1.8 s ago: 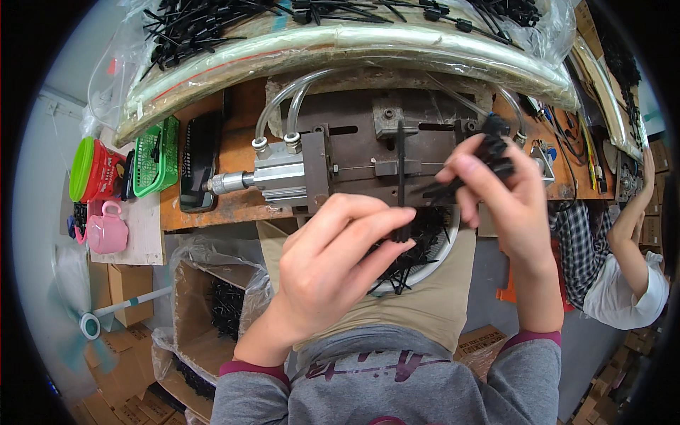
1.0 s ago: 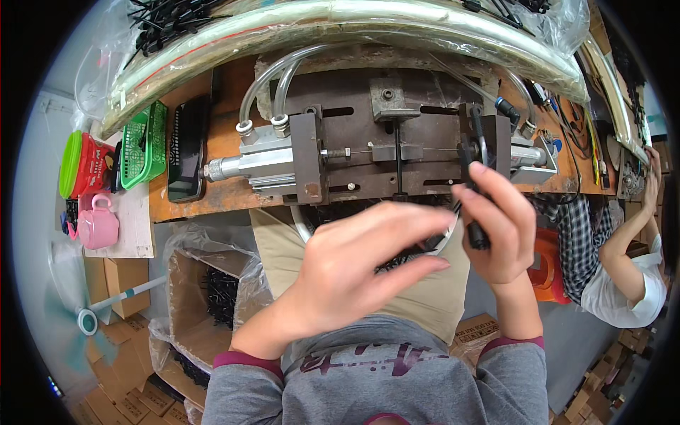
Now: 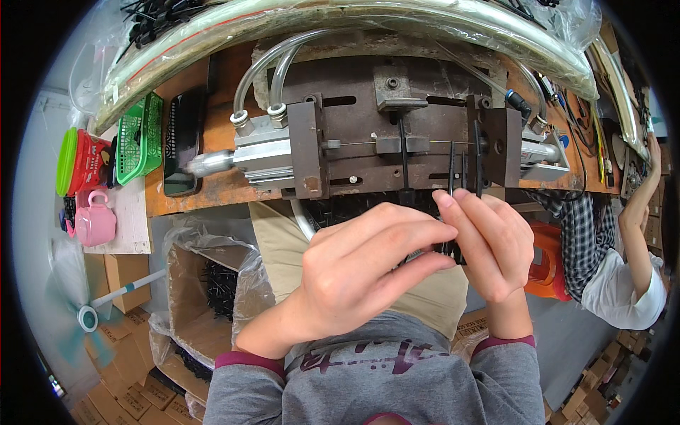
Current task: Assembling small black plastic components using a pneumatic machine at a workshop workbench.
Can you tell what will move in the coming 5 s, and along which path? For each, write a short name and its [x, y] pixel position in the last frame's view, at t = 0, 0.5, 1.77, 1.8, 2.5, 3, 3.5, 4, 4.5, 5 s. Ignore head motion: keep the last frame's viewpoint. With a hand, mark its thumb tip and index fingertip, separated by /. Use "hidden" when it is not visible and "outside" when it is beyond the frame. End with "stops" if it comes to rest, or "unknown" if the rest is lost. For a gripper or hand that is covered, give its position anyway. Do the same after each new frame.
bunch of black plastic stems: [471, 186] [517, 210] hidden hidden hidden hidden hidden hidden hidden hidden
black plastic stem with knob: [450, 197] [402, 139] hidden hidden hidden hidden hidden hidden hidden hidden
black plastic stem with knob: hidden hidden [467, 167] [460, 166] [405, 162] [457, 256] hidden hidden hidden hidden
thin black plastic stem: hidden hidden hidden hidden hidden [386, 243] [400, 265] [450, 248] [514, 223] [490, 227]
left hand: [438, 266]/[447, 223] [401, 212]/[408, 189] [398, 216]/[401, 198] [399, 221]/[401, 201] [401, 229]/[401, 221] [370, 255]/[379, 238] [370, 291]/[381, 275] [408, 322]/[414, 302] unknown
right hand: [447, 230]/[450, 194] [482, 202]/[509, 186] [457, 208]/[469, 184] [450, 209]/[460, 186] [416, 202]/[415, 188] [450, 275]/[461, 251] [428, 241]/[411, 233] [511, 175]/[497, 176] [556, 220]/[531, 202] [512, 220]/[492, 211]

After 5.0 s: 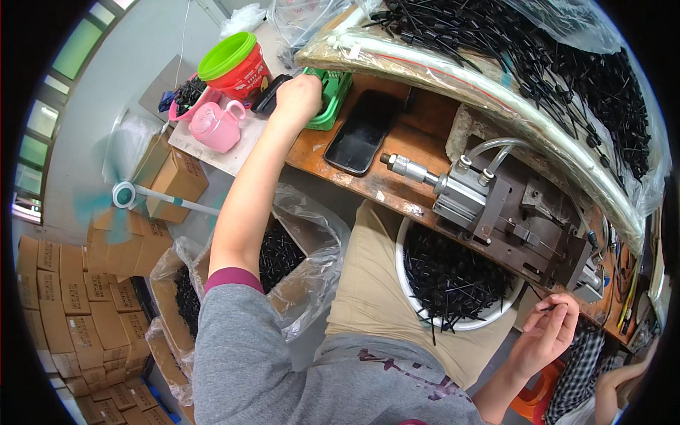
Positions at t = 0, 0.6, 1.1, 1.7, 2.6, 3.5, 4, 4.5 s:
thin black plastic stem: [548, 308] [530, 298] [523, 285] [522, 296] hidden hidden hidden hidden
black plastic stem with knob: [309, 92] [296, 91] [500, 296] [503, 306] [515, 249] [537, 246] hidden hidden
black plastic stem with knob: hidden hidden hidden hidden hidden [597, 162] [565, 259] [556, 294]
black plastic stem with knob: hidden hidden hidden hidden hidden hidden [601, 225] [593, 260]
left hand: [309, 97]/[308, 94] [295, 99]/[294, 86] [468, 329]/[490, 312] [462, 334]/[484, 320] [481, 292]/[496, 273] [517, 335]/[527, 317] outside/[479, 423] [368, 124]/[352, 103]
right hand: [563, 307]/[553, 299] [544, 300]/[543, 286] [542, 272]/[524, 272] [542, 283]/[526, 279] [601, 194]/[605, 189] [597, 170]/[606, 162] [565, 258]/[577, 247] [555, 282]/[569, 282]

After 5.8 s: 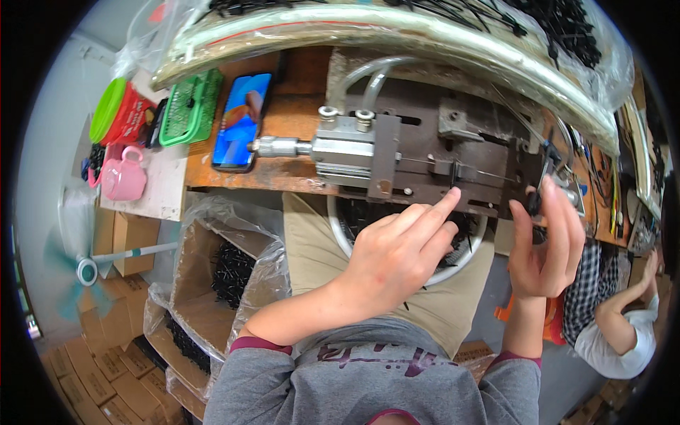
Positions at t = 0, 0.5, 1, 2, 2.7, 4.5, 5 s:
black plastic stem with knob: [455, 181] [456, 162] [464, 189] hidden hidden hidden hidden
black plastic stem with knob: [540, 181] [539, 195] [495, 188] [453, 165] hidden hidden hidden
black plastic stem with knob: hidden hidden hidden [435, 87] [455, 172] hidden hidden
left hand: [441, 251]/[448, 227] [443, 231]/[448, 210] [465, 148]/[470, 120] [406, 149]/[432, 101] [434, 247]/[448, 224] [452, 184]/[467, 170] [393, 245]/[394, 241]
right hand: [515, 198]/[542, 185] [497, 228]/[532, 210] [483, 234]/[492, 213] [451, 231]/[454, 215] outside [567, 8]/[569, 8] unknown

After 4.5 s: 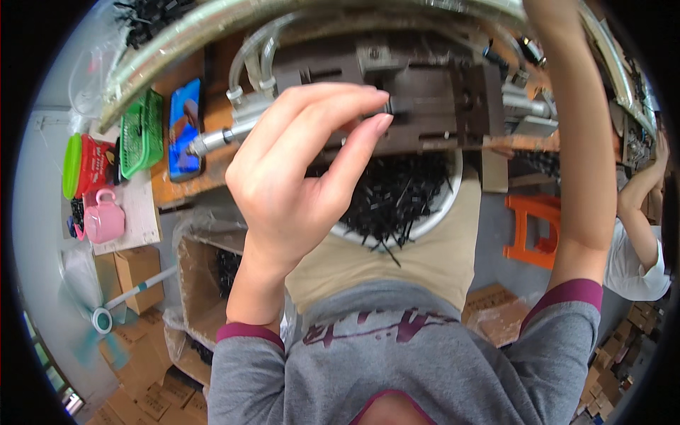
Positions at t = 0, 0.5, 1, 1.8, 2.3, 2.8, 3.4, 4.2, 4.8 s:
black plastic stem with knob: hidden hidden [410, 234] [384, 101] [378, 108] hidden hidden hidden hidden
bunch of black plastic stems: hidden hidden hidden [559, 93] [491, 177] [506, 163] [490, 163] [528, 174] [497, 167]
black plastic stem with knob: hidden hidden hidden hidden hidden [400, 135] [384, 107] hidden hidden
left hand: [368, 118]/[373, 97] [364, 206]/[364, 200] [384, 242]/[397, 220] [391, 175]/[393, 149] [425, 174]/[426, 119] [404, 197]/[404, 153] [406, 190]/[411, 147] [392, 178]/[393, 154] [390, 190]/[395, 159]

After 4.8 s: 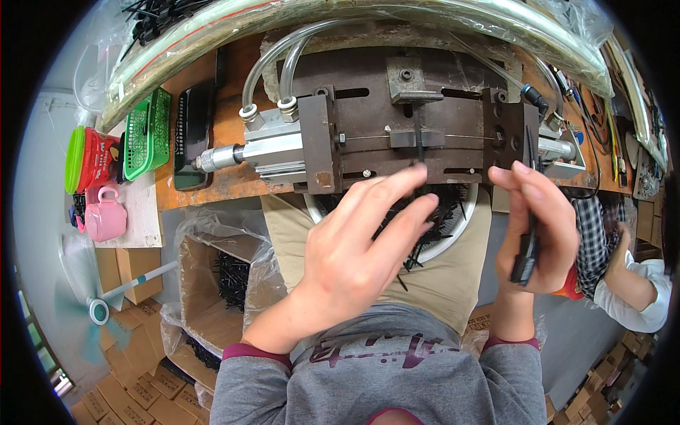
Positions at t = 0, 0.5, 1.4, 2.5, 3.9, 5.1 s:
bunch of black plastic stems: [527, 223] [503, 241] hidden hidden hidden hidden
black plastic stem with knob: hidden hidden [472, 187] [436, 167] hidden hidden
black plastic stem with knob: hidden hidden hidden outside [399, 203] [393, 183]
black plastic stem with knob: hidden hidden hidden outside [347, 161] [379, 171]
left hand: [413, 226]/[424, 199] [441, 249]/[452, 206] [426, 155]/[431, 118] [464, 5]/[466, 29] [382, 185]/[418, 167] [312, 177]/[421, 149]
right hand: [498, 201]/[517, 186] [485, 204]/[498, 164] [457, 221]/[474, 200] [449, 184]/[483, 143] [431, 282]/[417, 249] [420, 267]/[410, 241]

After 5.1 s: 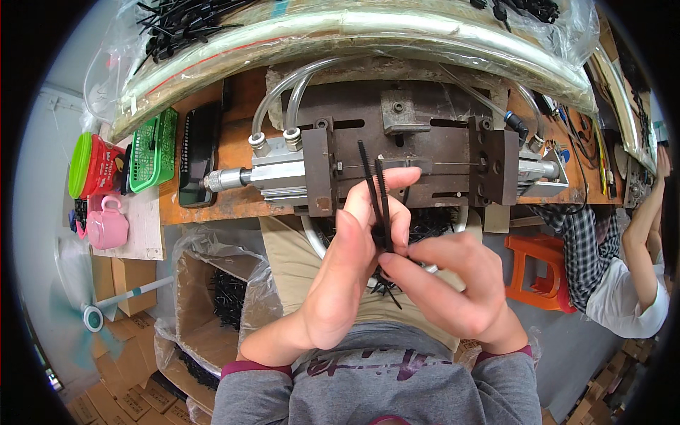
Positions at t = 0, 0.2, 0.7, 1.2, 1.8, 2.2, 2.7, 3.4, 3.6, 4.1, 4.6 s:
black plastic stem with knob: [385, 207] [419, 191] [408, 158] hidden hidden hidden hidden hidden hidden hidden hidden
black plastic stem with knob: [372, 197] [376, 206] [366, 187] [402, 160] [408, 156] hidden hidden hidden hidden hidden hidden
bunch of black plastic stems: hidden hidden outside outside [529, 10] [488, 153] [529, 143] [501, 219] [534, 193] [539, 227] [461, 248]
black plastic stem with knob: hidden hidden hidden hidden hidden hidden [414, 190] [408, 177] [408, 177] hidden hidden
black plastic stem with knob: hidden hidden hidden hidden hidden hidden hidden [456, 250] [431, 238] [406, 156] [408, 181]
left hand: [318, 202]/[411, 176] [409, 261]/[385, 160] [364, 263]/[354, 201] [406, 232]/[407, 213] [422, 232]/[423, 196] [416, 239]/[433, 211] [408, 264]/[414, 235] [434, 285]/[451, 230] [414, 299]/[418, 263] [401, 224]/[408, 208] [438, 289]/[445, 250]
right hand: [409, 282]/[399, 258] [419, 254]/[422, 232] [419, 232]/[416, 214] outside [487, 0]/outside [467, 150]/[453, 154] [533, 130]/[506, 118] [511, 211]/[484, 205] [547, 179]/[518, 147] [508, 214]/[526, 201] [450, 253]/[449, 212]

